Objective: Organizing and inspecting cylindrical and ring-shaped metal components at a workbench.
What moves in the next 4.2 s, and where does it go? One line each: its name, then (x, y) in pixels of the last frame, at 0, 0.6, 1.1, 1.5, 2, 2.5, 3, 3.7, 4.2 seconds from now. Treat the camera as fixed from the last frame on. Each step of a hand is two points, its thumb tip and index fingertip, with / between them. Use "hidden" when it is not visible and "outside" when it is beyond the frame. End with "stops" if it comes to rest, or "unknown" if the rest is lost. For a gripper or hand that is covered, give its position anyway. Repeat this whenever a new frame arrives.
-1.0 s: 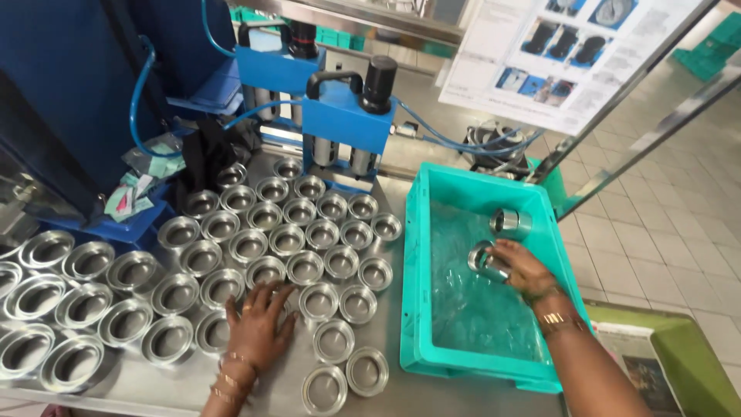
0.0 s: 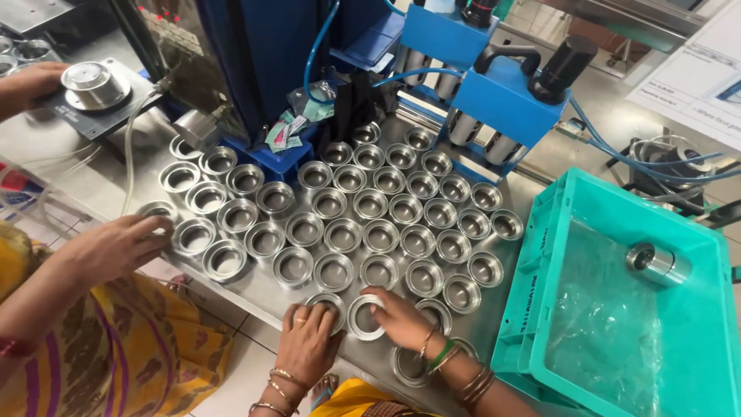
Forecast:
shiny steel cup: (367, 316) (402, 284) (403, 267) (369, 240) (367, 256) (364, 276) (364, 276) (364, 276) hidden
shiny steel cup: (658, 264) (638, 220) (625, 245) (626, 257) (599, 280) (395, 326) (353, 329) (313, 317) hidden
teal plastic bin: (619, 310) (619, 310) (619, 310) (619, 310) (619, 310) (619, 310) (619, 310) (585, 287) outside
shiny steel cup: (324, 312) (368, 243) (377, 226) (338, 225) (317, 262) (317, 262) (317, 262) (317, 262) hidden
left hand: (345, 339)/(339, 313) (381, 328)/(369, 287) (379, 305)/(365, 267) (377, 266)/(360, 237) (416, 274)/(411, 232) (371, 329)/(377, 294) (362, 353)/(343, 327) (385, 319)/(390, 306) (469, 360)/(478, 352)
right hand: (373, 313)/(366, 295) (627, 209)/(652, 195) (627, 235)/(634, 229) (634, 245)/(626, 234) (609, 284)/(600, 245) (398, 320)/(387, 296) (404, 301)/(411, 286) (589, 407)/(562, 392) outside

